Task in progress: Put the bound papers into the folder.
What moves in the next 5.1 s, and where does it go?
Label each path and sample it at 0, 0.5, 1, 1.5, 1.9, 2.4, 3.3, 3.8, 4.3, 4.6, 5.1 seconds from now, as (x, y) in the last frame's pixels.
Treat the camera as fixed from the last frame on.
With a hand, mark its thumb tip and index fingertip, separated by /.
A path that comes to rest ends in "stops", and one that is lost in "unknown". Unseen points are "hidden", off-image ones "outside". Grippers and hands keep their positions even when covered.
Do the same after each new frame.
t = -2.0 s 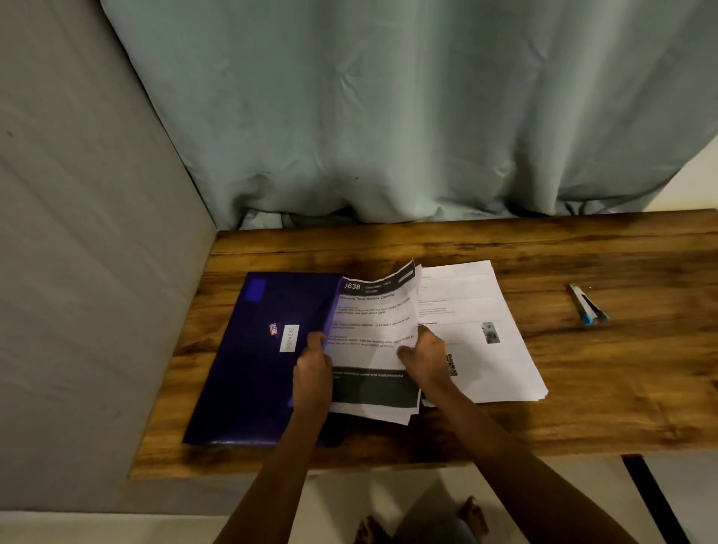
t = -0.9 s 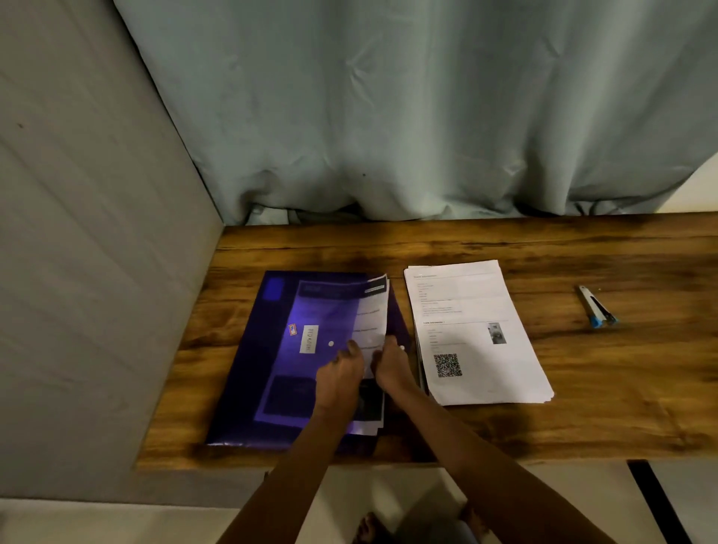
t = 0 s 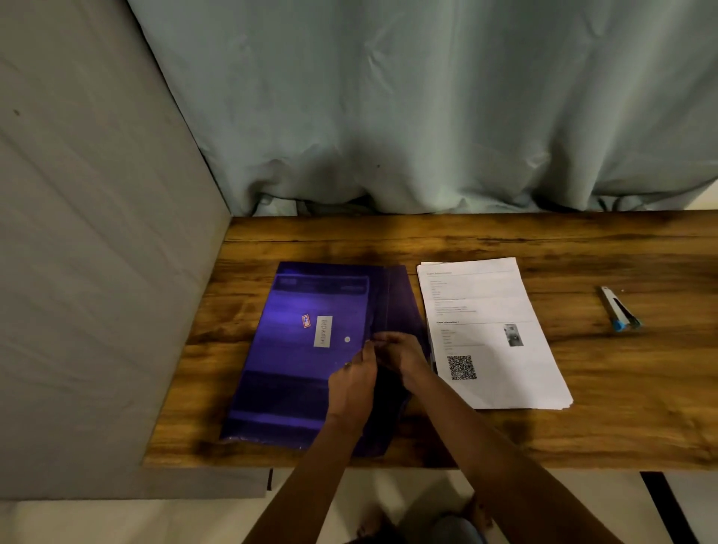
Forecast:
stapled papers with QR code: (488, 331) (488, 331) (482, 334) (485, 334) (496, 333) (508, 314) (482, 300) (454, 315) (445, 328) (435, 333) (436, 328)
left hand: (372, 363)/(364, 335) (366, 373)/(364, 340) (405, 379)/(366, 345) (405, 377)/(358, 344) (405, 375)/(358, 344) (404, 372)/(357, 342) (404, 371)/(357, 340) (380, 375)/(350, 342) (349, 355)/(343, 351) (345, 355)/(338, 343) (343, 353)/(337, 347)
right hand: (376, 348)/(371, 340) (502, 325)/(511, 314) (508, 353)/(544, 348) (524, 352)/(544, 348) (544, 346)/(553, 343) (550, 330)/(556, 321) (513, 320)/(514, 311) (480, 324)/(488, 320) (471, 343)/(479, 331) (458, 347)/(468, 340) (458, 347)/(466, 344)

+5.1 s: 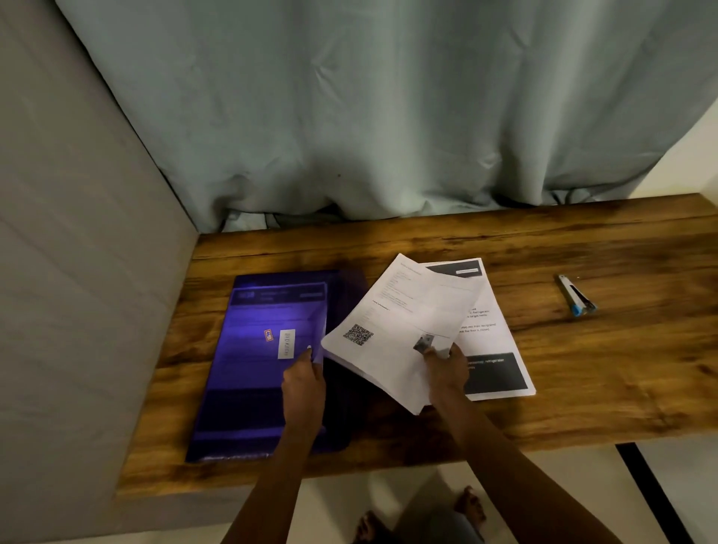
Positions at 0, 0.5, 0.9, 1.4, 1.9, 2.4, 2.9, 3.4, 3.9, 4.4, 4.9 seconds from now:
purple plastic folder: (277, 361) (275, 361) (273, 360) (274, 358) (274, 356) (279, 356) (291, 361) stops
stapled papers with QR code: (404, 328) (408, 324) (395, 333) (385, 333) (354, 363) (327, 361) (293, 358) (298, 358) (288, 357) stops
stapled papers headed 2641: (481, 328) (481, 328) (481, 328) (481, 328) (481, 328) (481, 328) (481, 328) (481, 328) (481, 328) (481, 328) (454, 327)
left hand: (316, 361)/(311, 355) (313, 359)/(309, 357) (313, 360)/(306, 350) (314, 357)/(305, 343) (317, 355)/(309, 345) (323, 360)/(316, 346) (337, 366)/(327, 353) (332, 365)/(320, 344) (333, 360)/(325, 345) (342, 365)/(334, 351) (371, 364)/(337, 346)
right hand: (427, 344)/(436, 340) (431, 345)/(442, 343) (419, 353)/(428, 345) (408, 356)/(420, 345) (379, 373)/(389, 358) (356, 361)/(366, 353) (348, 358)/(350, 344) (349, 364)/(355, 355) (336, 359)/(336, 357) (373, 349)/(366, 335) (473, 335)/(515, 322)

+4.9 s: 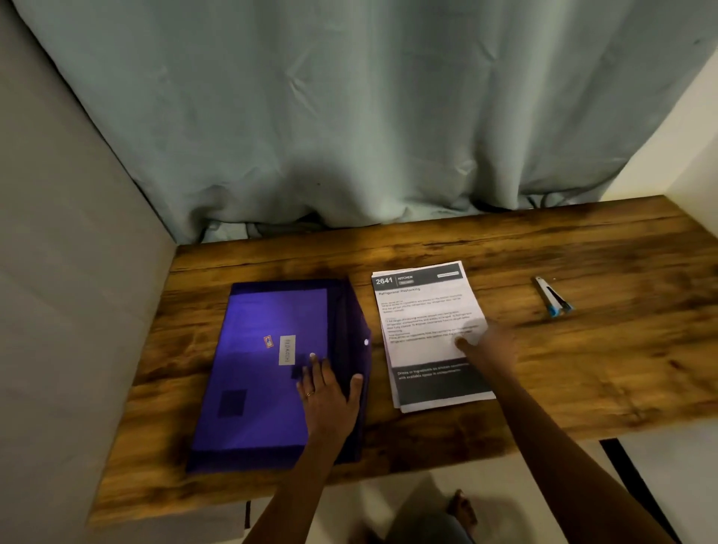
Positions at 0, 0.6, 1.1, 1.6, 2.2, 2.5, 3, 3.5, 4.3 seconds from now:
stapled papers headed 2641: (433, 333) (441, 332) (448, 328) (459, 337) (411, 316) (402, 324) (401, 330) (402, 327) (366, 359)
left hand: (355, 372)/(321, 355) (383, 390)/(321, 359) (381, 387)/(318, 358) (382, 385)/(318, 358) (358, 388)/(318, 356) (330, 383)/(309, 359) (308, 374)/(298, 357) (304, 371)/(296, 357) (312, 372)/(298, 348)
right hand: (456, 340)/(496, 324) (466, 351)/(504, 332) (495, 333)/(499, 327) (488, 339)/(490, 330) (448, 325)/(454, 313) (440, 333)/(448, 323) (434, 344)/(443, 333) (430, 351)/(440, 340) (400, 372)/(408, 358)

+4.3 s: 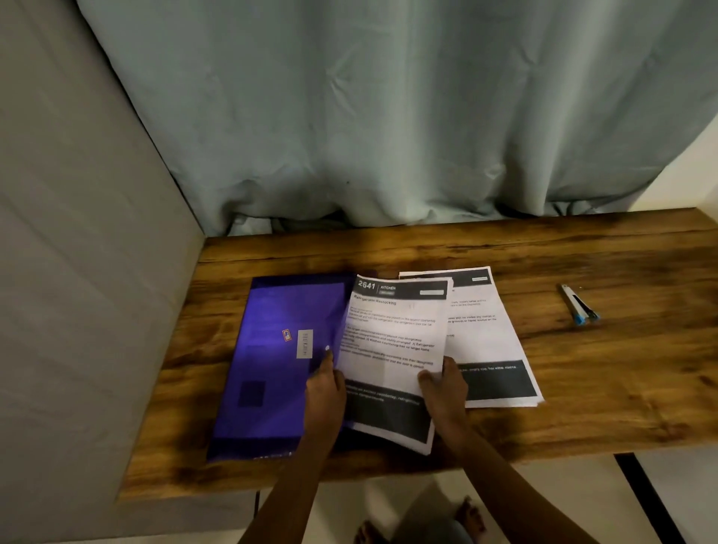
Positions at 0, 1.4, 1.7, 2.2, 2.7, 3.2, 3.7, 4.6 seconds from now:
stapled papers headed 2641: (392, 356) (326, 356) (305, 355) (291, 355) stops
left hand: (336, 366)/(323, 342) (346, 379)/(327, 349) (347, 375)/(328, 351) (346, 374)/(327, 345) (348, 378)/(336, 350) (383, 381)/(366, 354) (393, 381)/(368, 360) (402, 377)/(364, 353)
right hand: (423, 371)/(432, 358) (369, 360)/(360, 353) (359, 359)/(353, 348) (355, 362)/(348, 356) (370, 362)/(361, 350) (446, 348)/(454, 333) (488, 360)/(531, 346) (500, 354)/(503, 345)

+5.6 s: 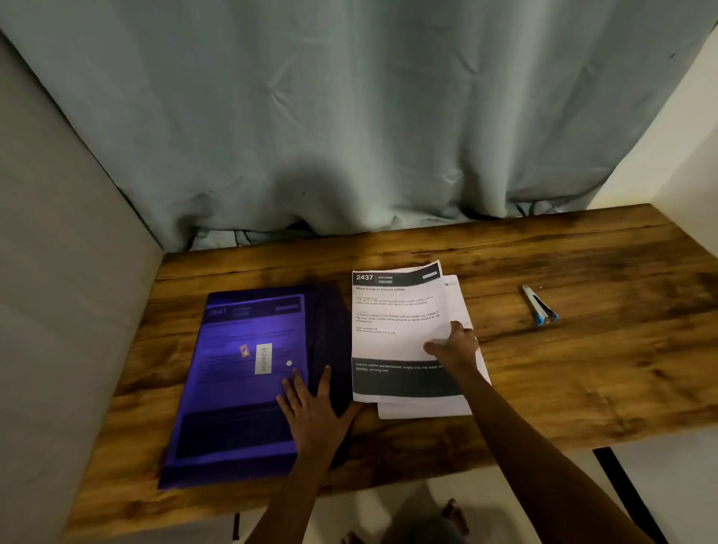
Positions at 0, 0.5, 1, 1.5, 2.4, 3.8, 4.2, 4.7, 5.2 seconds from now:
purple plastic folder: (254, 378) (254, 378) (254, 378) (254, 378) (245, 380) (239, 381) (240, 381) (246, 379) (247, 379)
stapled papers headed 2437: (404, 333) (405, 332) (404, 325) (385, 314) (382, 328) (327, 375) (290, 376) (247, 381) (242, 380)
left hand: (359, 397)/(324, 364) (359, 396)/(322, 363) (359, 393)/(321, 362) (345, 393)/(317, 363) (289, 387)/(278, 367) (290, 385)/(273, 358) (301, 391)/(283, 364) stops
right hand: (422, 342)/(450, 325) (418, 348)/(459, 321) (441, 319)/(445, 312) (422, 316)/(429, 308) (419, 337)/(430, 331) (360, 380)/(364, 375) (336, 370)/(339, 366) (314, 369)/(306, 377) (313, 366)/(307, 367)

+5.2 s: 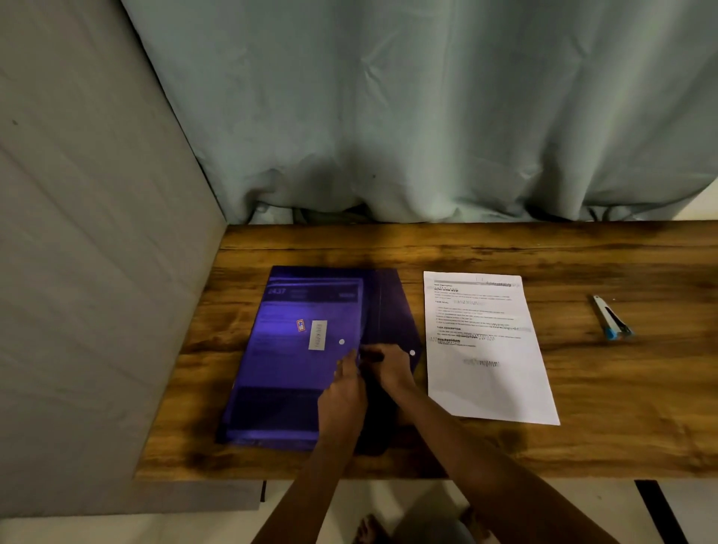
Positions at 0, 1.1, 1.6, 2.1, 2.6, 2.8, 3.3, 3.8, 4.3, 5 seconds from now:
stapled white text form: (485, 344) (483, 346) (494, 315) (457, 312) (456, 321) (456, 323) (454, 323) (440, 325) stops
left hand: (360, 372)/(347, 347) (408, 386)/(388, 355) (408, 384)/(389, 353) (371, 383)/(352, 358) (366, 375)/(341, 349) (366, 379)/(343, 347) (358, 368)/(340, 345) (352, 368)/(339, 346) stops
right hand: (370, 350)/(363, 350) (498, 369)/(541, 360) (527, 335)/(533, 329) (491, 327)/(501, 319) (486, 340)/(494, 332) (486, 342)/(495, 336) (484, 343)/(490, 335) (466, 344)/(474, 338) (461, 351)/(469, 344) (454, 356)/(465, 355)

